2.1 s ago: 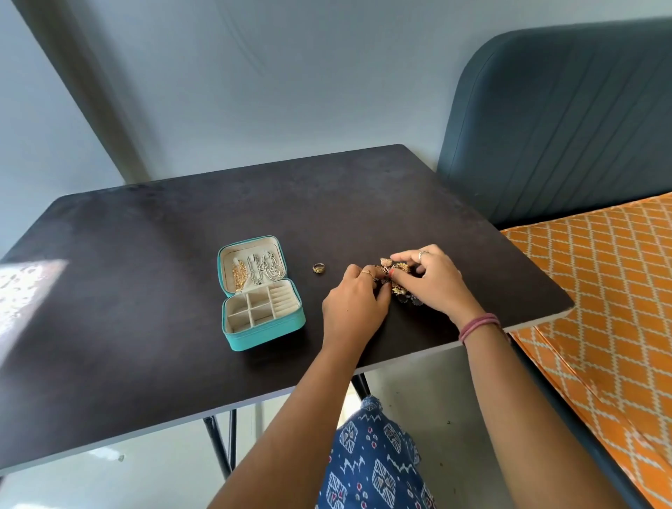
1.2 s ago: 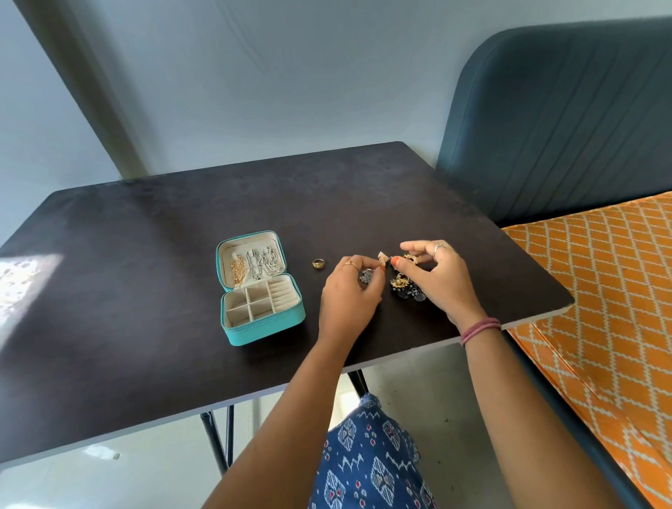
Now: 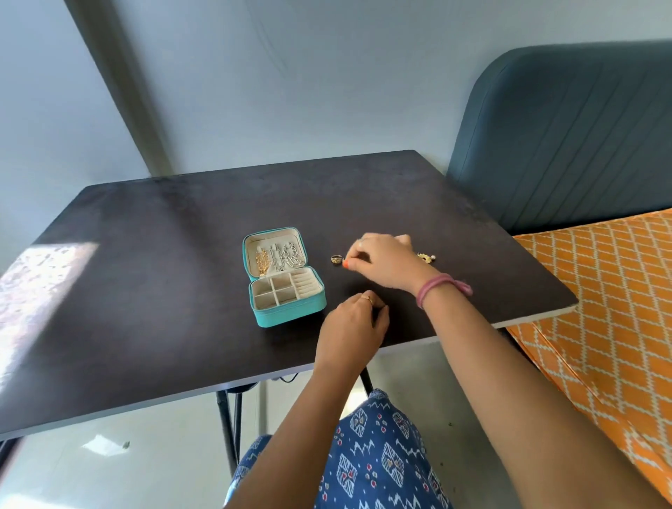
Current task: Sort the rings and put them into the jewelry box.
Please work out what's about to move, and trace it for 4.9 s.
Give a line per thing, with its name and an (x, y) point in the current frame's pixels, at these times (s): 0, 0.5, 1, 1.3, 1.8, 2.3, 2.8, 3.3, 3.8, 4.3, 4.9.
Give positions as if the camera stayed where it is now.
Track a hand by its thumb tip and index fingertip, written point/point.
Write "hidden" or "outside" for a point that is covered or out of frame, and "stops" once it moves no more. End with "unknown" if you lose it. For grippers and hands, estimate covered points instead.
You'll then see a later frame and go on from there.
gold ring: hidden hidden hidden hidden hidden (402, 251) (401, 251) (379, 249) (346, 286) stops
left hand: (386, 301)/(380, 301) (381, 294)/(378, 295) (388, 276)/(379, 270) (387, 275)/(381, 270) (389, 276)/(386, 270) (391, 275)/(387, 264) (391, 277)/(383, 265) (399, 304)/(394, 301) (398, 310)/(393, 310) (399, 296)/(392, 280) (417, 284)/(405, 263)
right hand: (345, 256)/(346, 262) (375, 236)/(369, 239) (376, 248)/(385, 259) (400, 248)/(401, 256) (391, 259)/(395, 260) (410, 251)/(411, 252) (394, 239)/(407, 252) (381, 246)/(374, 247) (353, 276)/(336, 267) (436, 266)/(432, 261) (423, 274)/(420, 266)

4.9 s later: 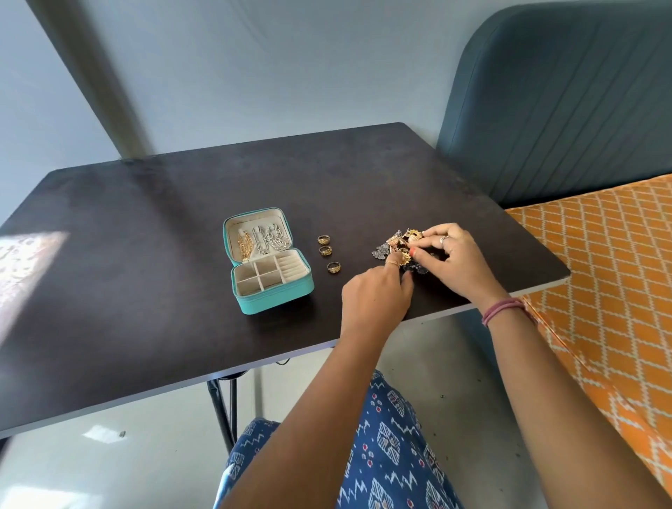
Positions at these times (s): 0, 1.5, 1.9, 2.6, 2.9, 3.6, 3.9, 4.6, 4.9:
teal jewelry box: (267, 261) (267, 261) (267, 261) (267, 261) (267, 261) (268, 262) (246, 238) (253, 233) (255, 236)
gold ring: hidden (454, 221) (426, 229) (335, 212) (316, 225) stops
left hand: (407, 263)/(395, 241) (387, 266)/(390, 263) (310, 223)/(314, 223) (202, 222)/(200, 225) (211, 212)/(216, 247) (240, 206)/(239, 226) (216, 184)/(212, 199) (225, 185)/(227, 194) (225, 187)/(229, 193)
right hand: (414, 251)/(411, 243) (457, 218)/(463, 202) (431, 231)/(429, 218) (342, 211)/(331, 206) (323, 227)/(313, 221) (336, 215)/(317, 217) (334, 216)/(316, 217) (394, 207)/(381, 201) (402, 256)/(408, 234)

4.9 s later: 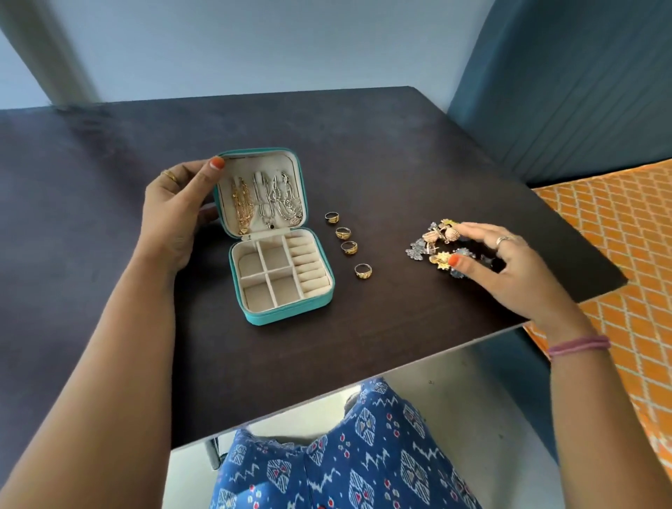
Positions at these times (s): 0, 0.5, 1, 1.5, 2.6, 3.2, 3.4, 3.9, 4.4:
gold ring: (343, 233) (343, 233) (343, 233) (343, 233) (343, 233) (337, 232) (336, 232) (300, 240) (297, 251)
gold ring: (332, 218) (332, 218) (327, 216) (316, 201) (297, 239) stops
right hand: (453, 260)/(449, 230) (440, 201)/(429, 193) (326, 221)/(319, 211) (316, 197)/(312, 200) (291, 242)/(289, 237) (332, 240)/(326, 230) (333, 238)/(328, 230) (302, 237)/(293, 233) (296, 256)/(293, 246)

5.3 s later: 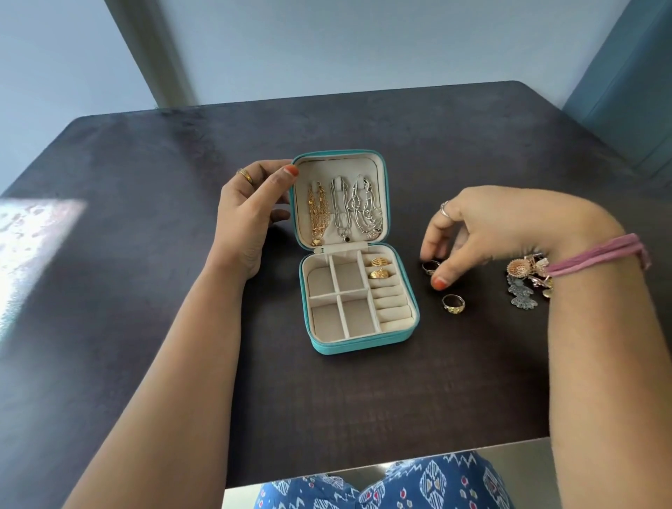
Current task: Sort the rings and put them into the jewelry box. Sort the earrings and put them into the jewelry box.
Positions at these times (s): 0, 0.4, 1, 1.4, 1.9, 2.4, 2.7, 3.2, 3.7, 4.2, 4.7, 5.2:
gold ring: (432, 268) (404, 244) (380, 288) (381, 296) (390, 286) stops
gold ring: (453, 303) (453, 303) (453, 303) (453, 303) (453, 303) (444, 300) (433, 287) (399, 280) (387, 298) (387, 309) (396, 290) (396, 290)
left hand: (293, 167)/(303, 170) (294, 166)/(303, 170) (293, 164)/(303, 170) (291, 166)/(301, 171) (291, 167)/(301, 169) (289, 166)/(299, 171) (288, 167)/(298, 172) (290, 166)/(299, 170) (291, 165)/(300, 170) (289, 166)/(299, 170) (292, 172)/(297, 167) (278, 175)/(283, 175)
right hand: (430, 291)/(424, 264) (403, 252)/(401, 248) (377, 296)/(360, 288) (377, 307)/(368, 292) (433, 290)/(434, 262) (443, 321)/(435, 294) (435, 294)/(427, 288) (399, 299)/(384, 280) (392, 310)/(377, 294) (383, 326)/(369, 307) (375, 195)/(383, 200) (417, 140)/(417, 155)

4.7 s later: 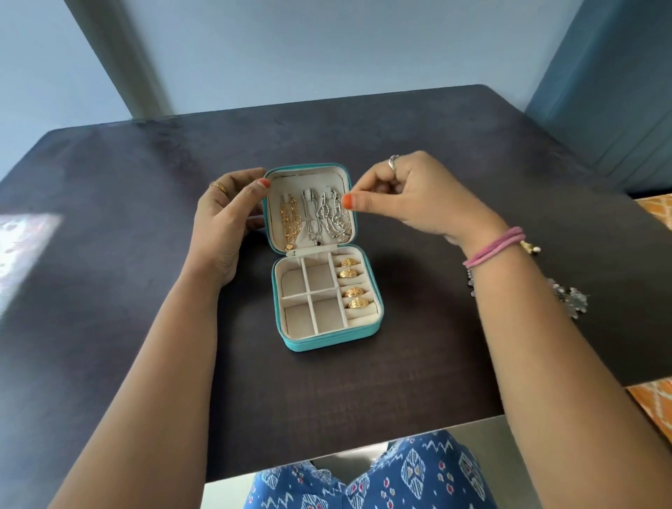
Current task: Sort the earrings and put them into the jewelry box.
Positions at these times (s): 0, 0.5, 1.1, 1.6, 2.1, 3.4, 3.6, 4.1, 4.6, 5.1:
gold earring with beads: (529, 248) (529, 248) (529, 248) (525, 248) (523, 247) (482, 248) (484, 251) stops
gold earring with beads: (511, 277) (511, 277) (511, 277) (511, 277) (511, 277) (508, 280) (500, 277) (509, 271) (537, 246) (552, 225)
left hand: (263, 181)/(268, 175) (251, 184)/(256, 184) (270, 157)/(276, 149) (497, 209)/(514, 193) (470, 257)/(486, 245) (480, 238)/(478, 221) (480, 240)/(481, 226) stops
right hand: (340, 201)/(349, 205) (377, 149)/(379, 162) (544, 216)/(538, 220) (522, 234)/(517, 235) (521, 240)/(516, 241) (524, 272)/(511, 266) (517, 269)/(504, 266) (509, 274)/(505, 257) (548, 248)/(524, 237) (560, 226)/(556, 210)

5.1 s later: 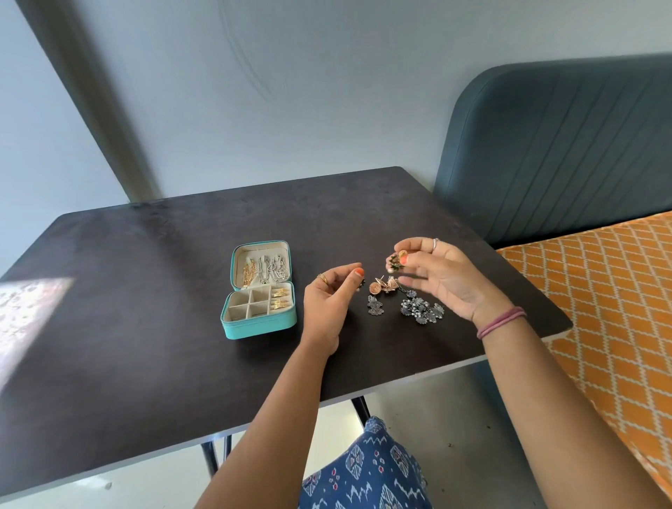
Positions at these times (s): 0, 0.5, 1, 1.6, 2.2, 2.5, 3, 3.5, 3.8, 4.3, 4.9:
gold earring with beads: (359, 281) (356, 279) (363, 263) (313, 266) (321, 277) (321, 278) stops
gold earring with beads: (396, 261) (387, 254) (369, 247) (336, 267) (328, 278) (329, 278) (329, 279) (329, 279) (330, 279) (330, 279) hidden
rose-gold earring: (376, 288) (376, 288) (376, 288) (376, 288) (376, 288) (376, 288) (376, 288) (376, 288) (376, 288) (393, 279) (373, 275)
left hand: (360, 273)/(362, 266) (343, 277)/(362, 264) (360, 276)/(369, 249) (312, 263)/(313, 260) (332, 265)/(315, 266) (323, 278)/(311, 269) (328, 235)/(314, 231) (345, 270)/(359, 270) (383, 282)/(383, 272) (396, 274)/(392, 272) (371, 272)/(370, 276)
right hand: (399, 261)/(393, 252) (394, 251)/(388, 241) (374, 242)/(365, 234) (338, 262)/(330, 257) (331, 268)/(326, 271) (332, 271)/(328, 272) (330, 269)/(326, 270) (405, 254)/(401, 252) (431, 253)/(426, 252) (429, 252)/(425, 254) (427, 253)/(423, 257)

